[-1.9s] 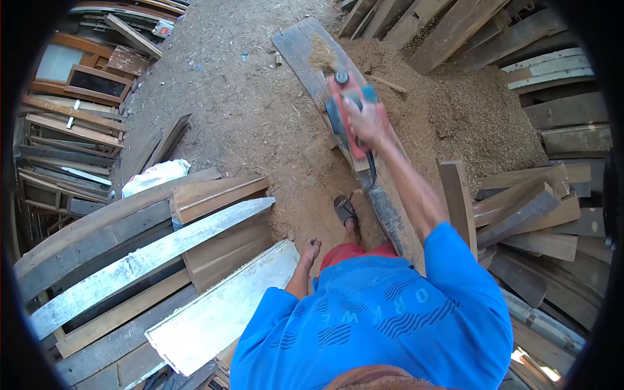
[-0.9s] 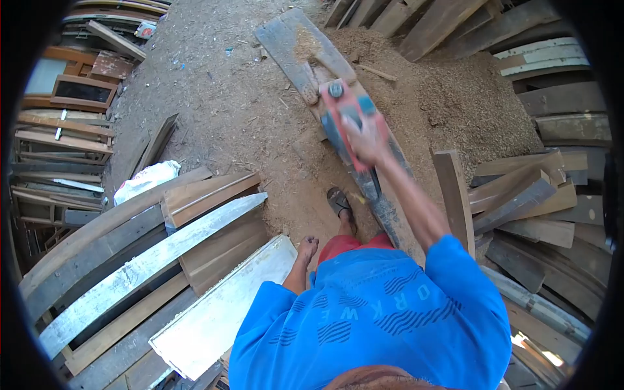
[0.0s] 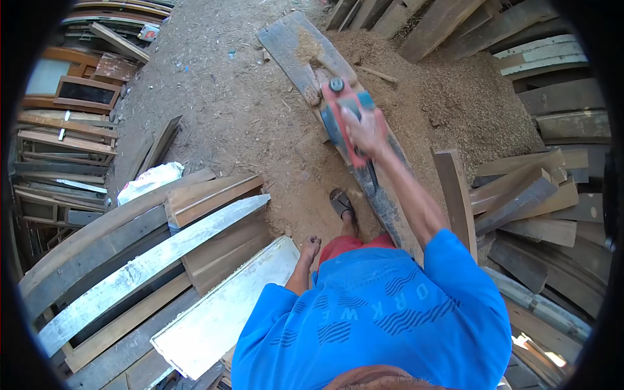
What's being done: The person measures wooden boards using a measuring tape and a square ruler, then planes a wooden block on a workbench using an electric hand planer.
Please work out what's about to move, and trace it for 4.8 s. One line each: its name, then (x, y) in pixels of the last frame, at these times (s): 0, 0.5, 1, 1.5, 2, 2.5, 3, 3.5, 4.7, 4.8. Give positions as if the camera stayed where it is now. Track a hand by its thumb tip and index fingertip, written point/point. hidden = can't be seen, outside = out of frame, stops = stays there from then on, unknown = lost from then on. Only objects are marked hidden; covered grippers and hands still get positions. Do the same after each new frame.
red and teal electric hand planer: (351, 118) (343, 110) (400, 175) (440, 249) (439, 247) (428, 236) stops
short flat wooden block: (341, 111) (341, 111) (341, 111) (342, 116) (336, 116) (346, 128) (358, 128) (353, 133) (377, 163) (372, 159)
left hand: (320, 238)/(316, 237) (321, 217)/(317, 216) (326, 172)/(310, 163) (380, 142)/(351, 126) (353, 154)/(339, 127) (349, 153)/(336, 146) (355, 161)/(340, 145) (341, 136)/(343, 131) (369, 198)/(355, 163) (369, 193)/(353, 159)
right hand: (344, 110)/(348, 125) (334, 101)/(340, 102) (398, 174)/(396, 175) (428, 252)/(434, 234) (425, 252)/(440, 224) (426, 244)/(425, 237) (424, 242)/(423, 248) stops

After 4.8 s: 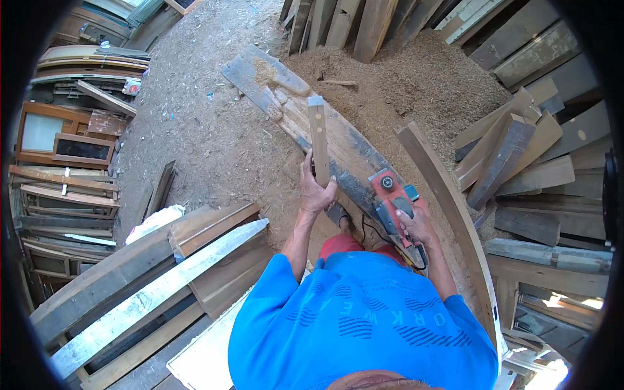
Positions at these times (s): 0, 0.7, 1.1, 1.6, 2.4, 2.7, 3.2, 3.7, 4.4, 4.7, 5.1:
red and teal electric hand planer: (399, 207) (397, 206) (398, 205) (396, 207) (405, 205) (404, 202) (390, 173) (351, 162) (298, 121) (300, 116) (354, 169)
short flat wooden block: (319, 142) (313, 139) (312, 139) (319, 132) (330, 147) (322, 146) (302, 121) stops
left hand: (333, 177)/(309, 150) (318, 154)/(311, 149) (322, 156)/(299, 150) (333, 163)/(314, 137) (310, 142)/(319, 128) (310, 136)/(321, 121) (344, 165)/(341, 136) (321, 201)/(312, 180) (325, 232)/(318, 225) (318, 232)/(311, 228) (332, 235)/(326, 233)
right hand: (398, 211)/(403, 223) (396, 211)/(400, 218) (397, 212)/(399, 220) (395, 211)/(398, 219) (407, 208)/(408, 220) (405, 203)/(403, 209) (395, 174)/(393, 180) (355, 165)/(357, 173) (291, 118)/(298, 121) (294, 108)/(303, 119) (356, 176)/(358, 175)

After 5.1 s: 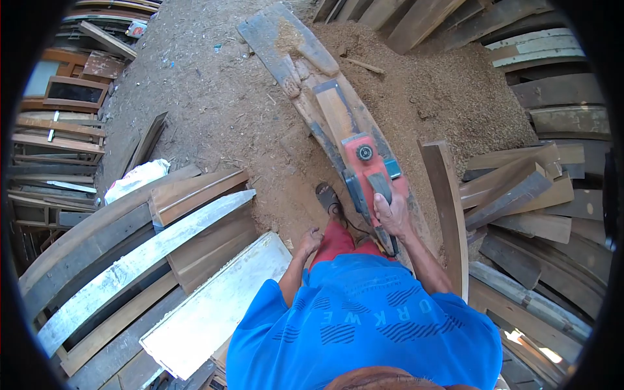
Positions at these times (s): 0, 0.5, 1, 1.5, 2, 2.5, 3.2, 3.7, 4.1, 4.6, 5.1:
red and teal electric hand planer: (373, 181) (330, 87) (362, 179) (334, 94) (412, 158) (384, 170) (306, 93) (361, 185) (307, 95) (371, 180) (322, 96)
short flat wooden block: (337, 115) (337, 115) (337, 115) (337, 115) (332, 111) (329, 126) (328, 120) stops
left hand: (325, 233)/(319, 227) (319, 224)/(313, 219) (316, 237)/(311, 233) (313, 189)/(299, 179) (360, 140)/(335, 110) (328, 135)/(296, 124) (307, 236)/(303, 236) (309, 238)/(307, 236) (308, 230)/(305, 229) (310, 239)/(310, 239) (310, 226)/(307, 224)
right hand: (375, 192)/(375, 187) (322, 70)/(330, 87) (360, 188)/(366, 178) (334, 83)/(336, 96) (421, 159)/(412, 162) (391, 181)/(386, 185) (298, 87)/(307, 96) (363, 199)/(368, 193) (299, 86)/(303, 90) (373, 190)/(373, 182) (315, 83)/(323, 93)

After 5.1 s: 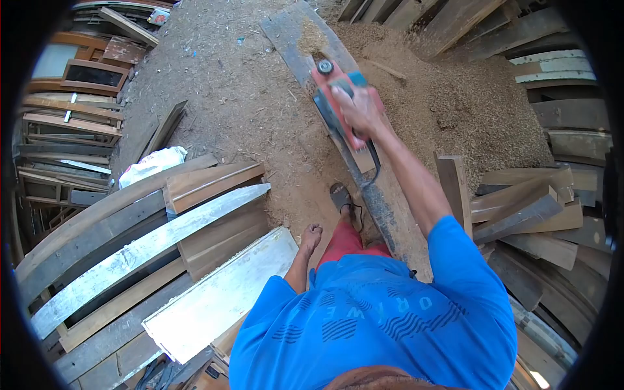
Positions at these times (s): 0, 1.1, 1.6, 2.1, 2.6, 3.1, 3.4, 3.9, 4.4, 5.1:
red and teal electric hand planer: (342, 102) (325, 93) (378, 190) (328, 93) (385, 184) (335, 88) (367, 160) (334, 107) (383, 179) (343, 102)
left hand: (320, 227)/(318, 223) (314, 233)/(312, 230) (324, 240)/(323, 239) (314, 229)/(314, 228) (323, 240)/(323, 242) (313, 229)/(313, 229) (316, 247)/(316, 249) (322, 232)/(321, 230) (315, 242)/(315, 243) (311, 234)/(312, 235)
right hand: (336, 89)/(343, 98) (317, 84)/(327, 90) (378, 203)/(384, 190) (316, 81)/(327, 83) (385, 192)/(390, 189) (327, 77)/(330, 77) (368, 163)/(371, 152) (324, 98)/(334, 99) (381, 187)/(387, 177) (335, 96)/(341, 95)

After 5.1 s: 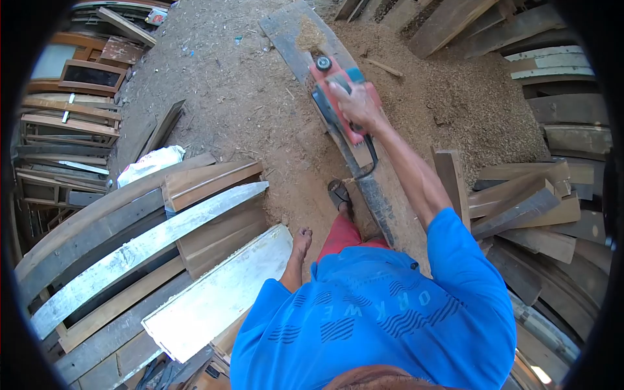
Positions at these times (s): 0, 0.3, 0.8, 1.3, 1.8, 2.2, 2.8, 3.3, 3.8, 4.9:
red and teal electric hand planer: (341, 97) (375, 185) (327, 92) (381, 180) (335, 94) (390, 148) (415, 204) (413, 201) (412, 200) (382, 168)
short flat wooden block: (360, 153) (360, 153) (360, 153) (360, 153) (360, 153) (360, 153) (346, 131) (351, 140) (356, 140) (358, 104)
left hand: (310, 229)/(311, 231) (318, 240)/(318, 241) (315, 228)/(314, 227) (317, 238)/(319, 239) (319, 225)/(318, 224) (332, 173)/(313, 167) (353, 160)/(323, 134) (324, 142)/(308, 136) (366, 164)/(332, 145) (321, 182)/(319, 177)
right hand: (333, 91)/(339, 91) (374, 196)/(379, 180) (317, 77)/(325, 84) (380, 189)/(384, 182) (324, 78)/(331, 85) (395, 145)/(392, 153) (418, 205)/(416, 216) (417, 203)/(414, 213) (417, 203)/(414, 214) (387, 179)/(381, 180)

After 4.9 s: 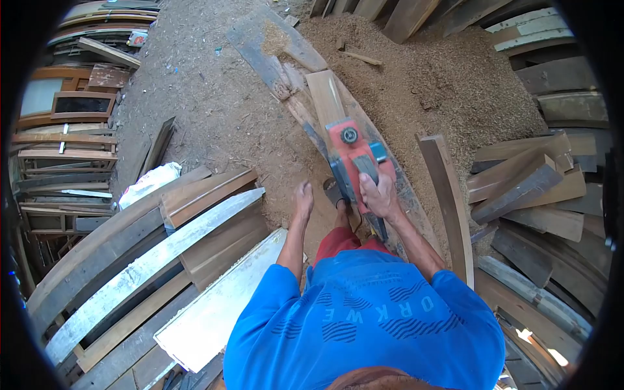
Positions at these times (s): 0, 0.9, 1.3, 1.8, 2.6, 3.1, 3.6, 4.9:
red and teal electric hand planer: (358, 166) (346, 176) (314, 91) (335, 172) (312, 111) (321, 130) (318, 109) (376, 175)
left hand: (308, 184)/(306, 179) (311, 229)/(308, 226) (308, 224)/(307, 223) (307, 236)/(303, 234) (302, 237)/(300, 235) (302, 222)/(300, 220) (303, 235)/(300, 233) (318, 161)/(296, 153)
right hand: (363, 177)/(361, 177) (351, 185)/(348, 195) (313, 71)/(315, 87) (337, 178)/(338, 187) (312, 95)/(313, 113) (324, 127)/(326, 145) (319, 92)/(320, 111) (379, 172)/(376, 176)

